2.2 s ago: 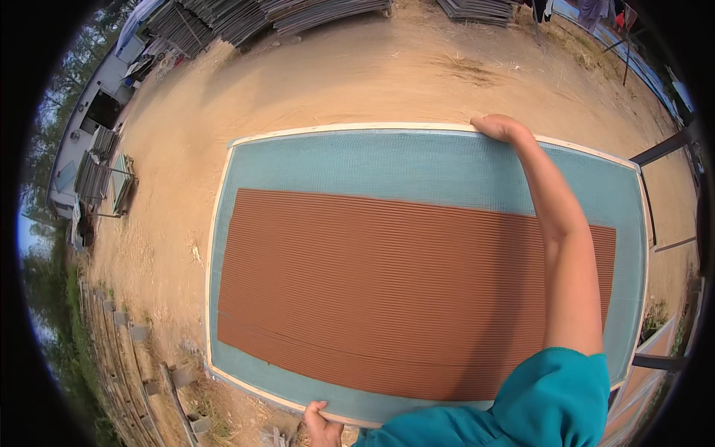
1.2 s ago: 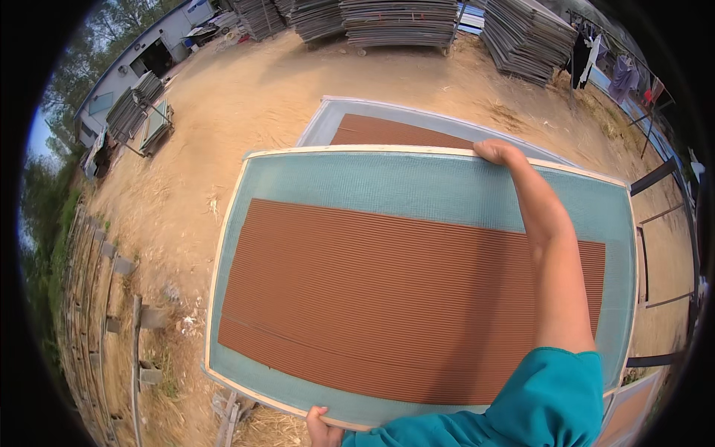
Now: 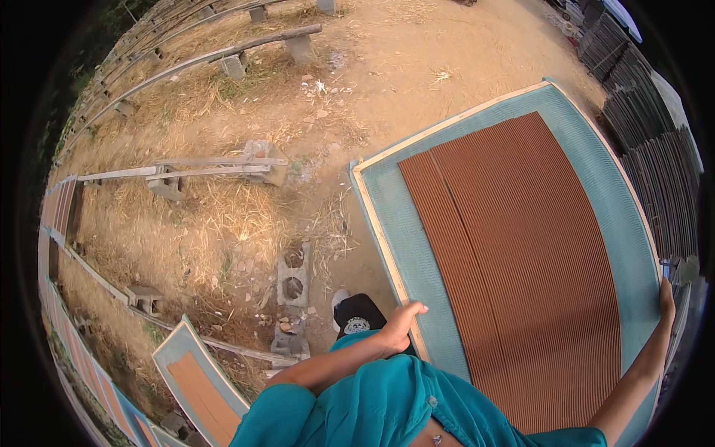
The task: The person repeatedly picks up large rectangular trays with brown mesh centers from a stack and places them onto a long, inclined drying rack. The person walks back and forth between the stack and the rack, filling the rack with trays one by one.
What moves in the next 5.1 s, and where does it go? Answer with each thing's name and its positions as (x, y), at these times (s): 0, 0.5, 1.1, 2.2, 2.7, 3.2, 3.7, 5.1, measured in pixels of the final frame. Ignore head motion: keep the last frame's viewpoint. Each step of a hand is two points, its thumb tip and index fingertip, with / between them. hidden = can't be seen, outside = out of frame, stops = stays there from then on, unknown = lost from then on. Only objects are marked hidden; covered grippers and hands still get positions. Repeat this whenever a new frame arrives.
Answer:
teal mesh tray with wooden frame and brown sheet: (525, 279) (409, 175) (215, 120) (88, 190) (71, 212) (60, 211) stops
left hand: (422, 308)/(424, 308) (306, 267)/(312, 267) (201, 228)/(207, 222) (101, 249)/(105, 245) (83, 253)/(87, 250) (69, 246)/(72, 243) (62, 241)/(65, 240) (59, 232)/(63, 231)
right hand: (651, 292)/(650, 296) (608, 110)/(613, 117) outside (80, 127)/(85, 121) (61, 164)/(65, 158) (52, 173)/(55, 169) (52, 174)/(55, 170) (63, 197)/(65, 195)

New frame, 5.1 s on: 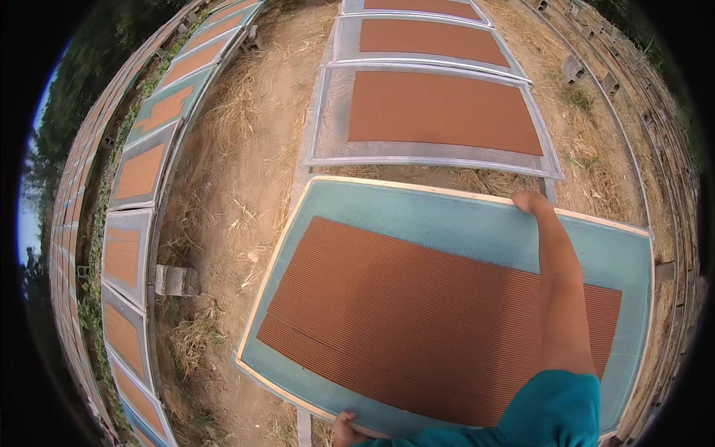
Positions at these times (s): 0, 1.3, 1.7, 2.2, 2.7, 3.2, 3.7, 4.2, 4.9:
teal mesh tray with wooden frame and brown sheet: (441, 313) (427, 253) (419, 253) (422, 319) (446, 374) (425, 438) outside (402, 411) (400, 412)
left hand: (350, 413)/(365, 404) (373, 347)/(375, 341) (379, 346)/(380, 339) (363, 423)/(369, 418) (378, 442)/(384, 430) outside outside outside outside
right hand: (517, 195)/(520, 197) (457, 159)/(460, 170) (467, 157)/(472, 163) (486, 191)/(490, 200) (533, 246)/(533, 243) (484, 353)/(486, 347) (460, 380)/(464, 375) (457, 329)/(462, 328) (451, 351)/(469, 339)

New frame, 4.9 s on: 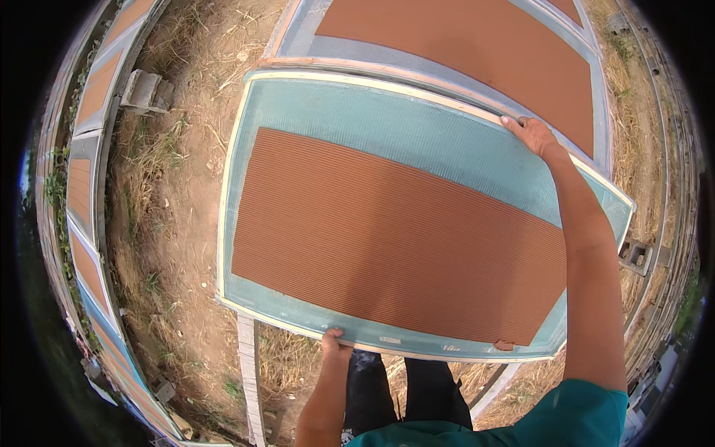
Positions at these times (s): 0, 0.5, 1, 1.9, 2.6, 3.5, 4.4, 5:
teal mesh tray with wooden frame and brown sheet: (408, 229) (397, 346) (394, 414) (359, 429) (367, 397) (346, 390) hidden hidden
left hand: (340, 334)/(343, 322) (321, 416)/(332, 406) (336, 437)/(342, 428) (303, 445)/(304, 442) (305, 432)/(306, 429) (291, 439)/(292, 436) outside outside
right hand: (503, 120)/(519, 129) (533, 241)/(553, 234) (537, 376)/(565, 347) (430, 385)/(443, 374) (421, 343)/(436, 335) outside outside outside

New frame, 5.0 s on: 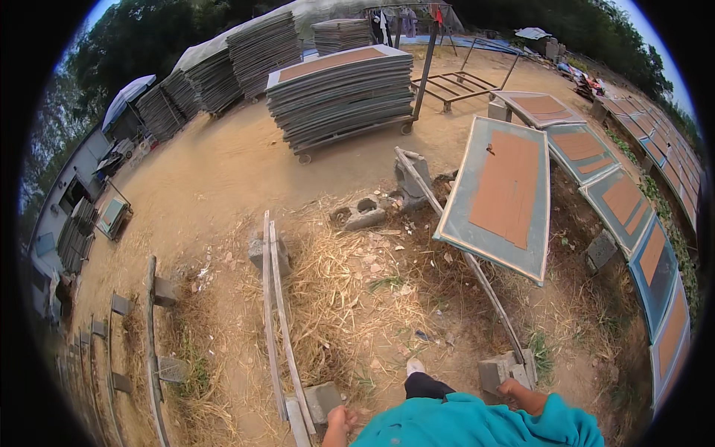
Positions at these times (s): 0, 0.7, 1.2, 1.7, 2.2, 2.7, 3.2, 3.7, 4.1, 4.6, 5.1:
small brown scrap: hidden hidden hidden hidden (383, 55) (383, 55) (383, 55) (404, 54) (410, 53) (459, 76) hidden
left hand: (343, 410)/(345, 410) (298, 289)/(301, 289) (280, 211)/(281, 215) (297, 161)/(297, 163) (322, 77)/(320, 70) (323, 76)/(317, 75) (323, 77)/(316, 77) (322, 77)/(315, 78) (326, 74)/(321, 71) (322, 76)/(316, 77) (326, 73)/(321, 73)
right hand: (495, 391)/(499, 394) (412, 249)/(416, 256) (383, 193)/(387, 201) (362, 143)/(368, 148) (351, 78)/(358, 78) (365, 64)/(368, 63) (381, 60)/(384, 59) (403, 60)/(404, 59) (412, 60)/(412, 58) (459, 71)/(462, 79) (375, 57)/(381, 55)

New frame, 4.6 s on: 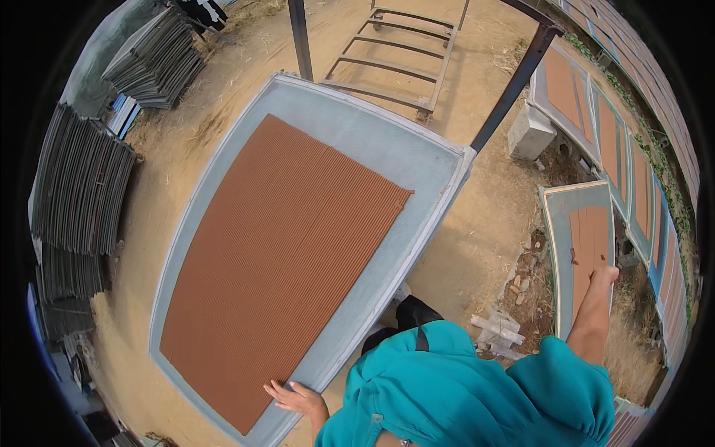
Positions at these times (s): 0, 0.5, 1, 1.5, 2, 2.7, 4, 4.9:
light gray mesh trays with wide brown sheet, stacked together: (274, 263) (274, 263) (274, 263) (274, 263) (274, 263) (242, 299) (261, 311) (218, 360)
left hand: (290, 382)/(272, 382) (298, 382)/(279, 380) (297, 382)/(273, 380) (204, 337)/(190, 330) (187, 351)/(177, 350) (318, 418)/(335, 420) (329, 387)/(333, 382) (320, 385)/(320, 382)
right hand: (611, 254)/(602, 249) (324, 183)/(327, 153) (334, 158)/(340, 136) (335, 254)/(335, 228) (342, 270)/(346, 245) (197, 206)/(204, 189) (205, 179)/(217, 170) (104, 317)/(110, 301)

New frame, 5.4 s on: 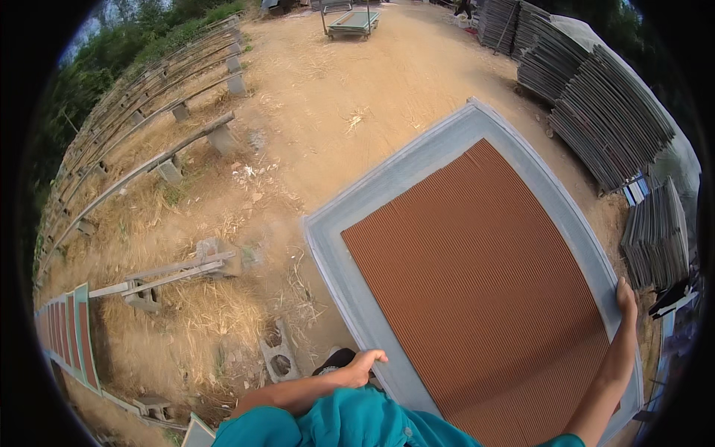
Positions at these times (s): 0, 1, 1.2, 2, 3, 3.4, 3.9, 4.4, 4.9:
light gray mesh trays with wide brown sheet, stacked together: (486, 296) (222, 209) (179, 221) (90, 322) (74, 342) (89, 347) (96, 350) (99, 352) (104, 356)
left hand: (384, 358)/(386, 358) (240, 330)/(246, 320) (210, 334)/(217, 322) (133, 374)/(140, 369) (100, 372)/(103, 368) (105, 375)/(111, 373) (104, 370)/(109, 370) (105, 368)/(111, 369) (119, 371)/(125, 371)
right hand: (636, 292)/(626, 280) (299, 50)/(310, 53) (219, 57)/(231, 57) (59, 247)/(66, 240) (52, 312)/(54, 308) (77, 333)/(80, 330) (88, 337)/(91, 334) stops

